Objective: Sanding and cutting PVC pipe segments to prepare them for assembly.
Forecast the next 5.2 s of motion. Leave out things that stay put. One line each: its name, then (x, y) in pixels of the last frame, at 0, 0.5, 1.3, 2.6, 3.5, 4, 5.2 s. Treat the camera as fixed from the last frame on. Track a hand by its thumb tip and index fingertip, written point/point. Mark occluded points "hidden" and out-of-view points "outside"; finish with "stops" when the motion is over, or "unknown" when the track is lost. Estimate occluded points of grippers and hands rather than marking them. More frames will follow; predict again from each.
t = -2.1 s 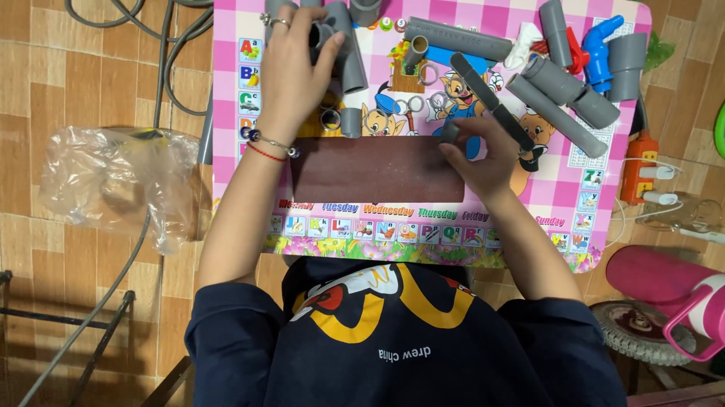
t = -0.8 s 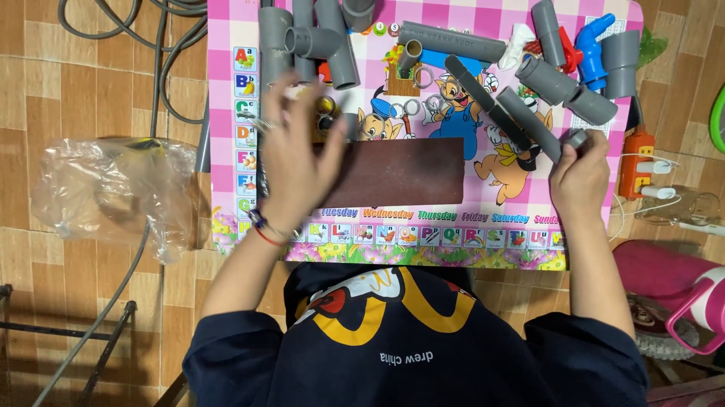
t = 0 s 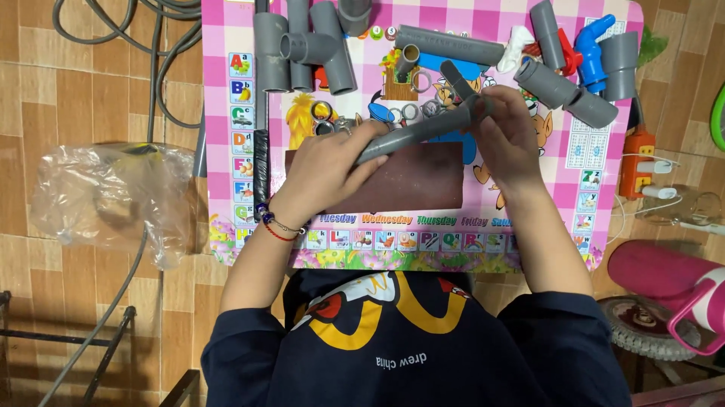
long gray PVC pipe: (413, 132) (403, 146) (390, 110) (369, 89) (340, 79) (394, 114) (380, 93)
short gray PVC sleeve: (478, 109) (443, 140) (373, 119) (353, 102) (327, 94) (372, 124) (358, 104)
narrow gray PVC ring: (431, 109) (431, 109) hidden (429, 106) (452, 94) (466, 87) (369, 99)
left hand: (381, 156)/(385, 127) (382, 162)/(386, 136) (369, 139)/(358, 118) (346, 126)/(334, 102) (333, 116)/(314, 97) (365, 141)/(350, 130) (354, 129)/(342, 104)
right hand: (482, 122)/(478, 97) (445, 154)/(450, 115) (444, 126)/(448, 117) (432, 121)/(434, 111) (462, 93)/(464, 87) (469, 101)/(484, 72) (423, 85)/(427, 82)

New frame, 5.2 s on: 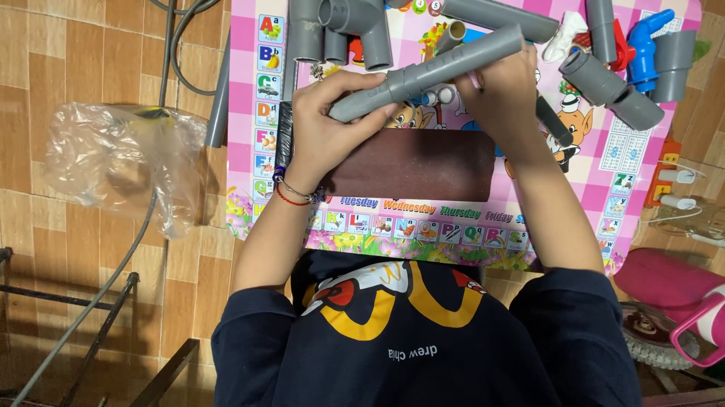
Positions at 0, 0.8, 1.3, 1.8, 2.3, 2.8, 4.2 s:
long gray PVC pipe: (427, 75) (392, 49) (340, 41) (415, 64) (429, 84) (409, 58) (436, 85)
short gray PVC sleeve: (399, 85) (366, 66) (339, 43) (388, 76) (405, 91) (384, 70) (403, 92)
narrow gray PVC ring: (412, 80) hidden hidden (401, 71) (418, 89) (397, 64) (417, 89)
thin wide gray PVC ring: hidden hidden hidden (414, 67) (429, 85) (409, 58) (429, 86)
small gray PVC ring: hidden hidden hidden (454, 97) (520, 53) hidden (440, 83)
left hand: (390, 112)/(382, 83) (375, 107)/(355, 75) (346, 69)/(315, 50) (382, 101)/(364, 78) (394, 115)/(378, 93) (376, 98)/(354, 77) (387, 117)/(373, 92)
right hand: (461, 70)/(467, 67) (482, 123)/(506, 32) (397, 96)/(392, 85) (462, 98)/(452, 90) (518, 60)/(529, 50) (449, 113)/(502, 33) (532, 69)/(528, 50)

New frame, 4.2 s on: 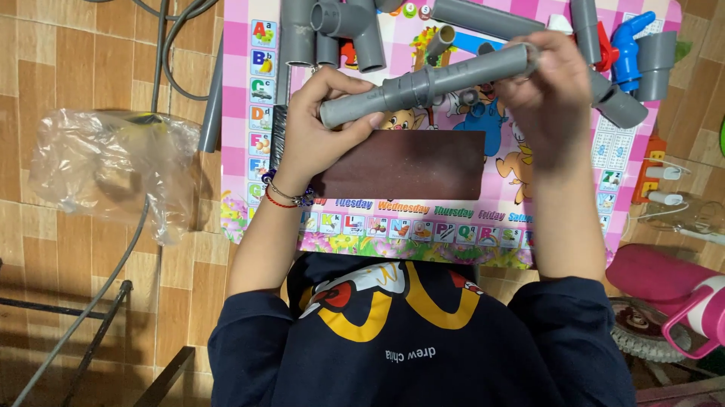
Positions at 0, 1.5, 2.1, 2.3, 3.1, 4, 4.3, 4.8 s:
long gray PVC pipe: (425, 86) (416, 81) (394, 56) (402, 64) (413, 107) (394, 72) (395, 85) (370, 56)
short gray PVC sleeve: (393, 94) (382, 93) (356, 76) (367, 81) (391, 110) (348, 87) (360, 94) (331, 75)
narrow gray PVC ring: (407, 90) (396, 88) (369, 69) (380, 74) (405, 107) (363, 83) (374, 91) (346, 68)
thin wide gray PVC ring: (418, 88) (407, 86) (377, 65) (389, 70) (415, 106) (375, 79) (385, 88) (355, 63)
small gray PVC ring: (428, 85) (418, 83) (386, 60) (397, 66) (424, 105) (386, 74) (396, 85) (366, 58)
stubby gray PVC collar: hidden (518, 48) (403, 50) (412, 61) (441, 104) (406, 70) (415, 82) (385, 50)
gray PVC coupling sleeve: hidden hidden (372, 105) (376, 117) (487, 99) (431, 63) (440, 76) (412, 39)
short gray pipe with tan interior: (439, 41) (439, 41) (439, 41) (439, 41) (439, 41) (529, 52) (523, 65) (450, 49)
left hand: (378, 119)/(364, 94) (368, 115)/(356, 91) (346, 100)/(336, 78) (351, 103)/(338, 80) (375, 124)/(363, 102) (335, 90)/(328, 82) (346, 97)/(333, 88) (308, 79)/(299, 74)
right hand: (517, 69)/(512, 51) (541, 52)/(512, 30) (390, 115)/(365, 99) (395, 115)/(379, 102) (479, 118)/(484, 73) (541, 54)/(538, 25) (535, 68)/(548, 42) (441, 61)/(448, 40)

